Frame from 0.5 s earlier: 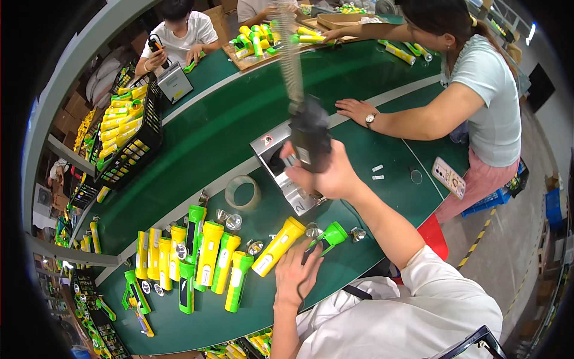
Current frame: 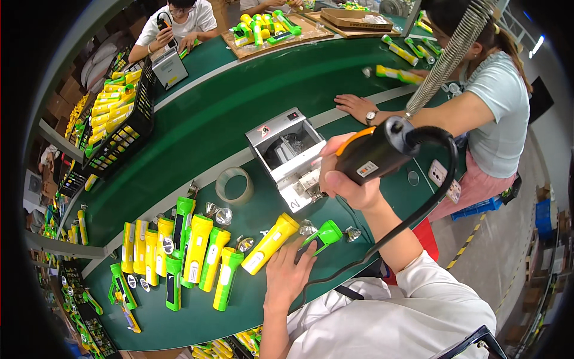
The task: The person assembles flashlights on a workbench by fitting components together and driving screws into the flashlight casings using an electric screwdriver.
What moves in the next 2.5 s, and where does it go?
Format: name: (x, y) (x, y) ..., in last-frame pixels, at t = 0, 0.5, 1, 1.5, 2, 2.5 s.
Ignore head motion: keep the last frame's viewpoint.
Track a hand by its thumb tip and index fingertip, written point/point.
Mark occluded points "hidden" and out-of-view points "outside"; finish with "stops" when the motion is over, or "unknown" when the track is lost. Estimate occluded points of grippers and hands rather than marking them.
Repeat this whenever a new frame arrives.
black and orange electric screwdriver: (375, 154) (372, 167) (351, 137) (433, 211) (400, 213) (400, 220)
left hand: (313, 259)/(313, 243) (314, 261)/(315, 246) (308, 260)/(311, 245) (295, 127)/(289, 118) (302, 131)/(286, 131) (308, 134)/(292, 126)
right hand: (318, 176)/(323, 159) (318, 186)/(320, 158) (312, 177)/(312, 149) (394, 230)/(405, 205) (371, 242)/(371, 210) (366, 239)/(372, 207)

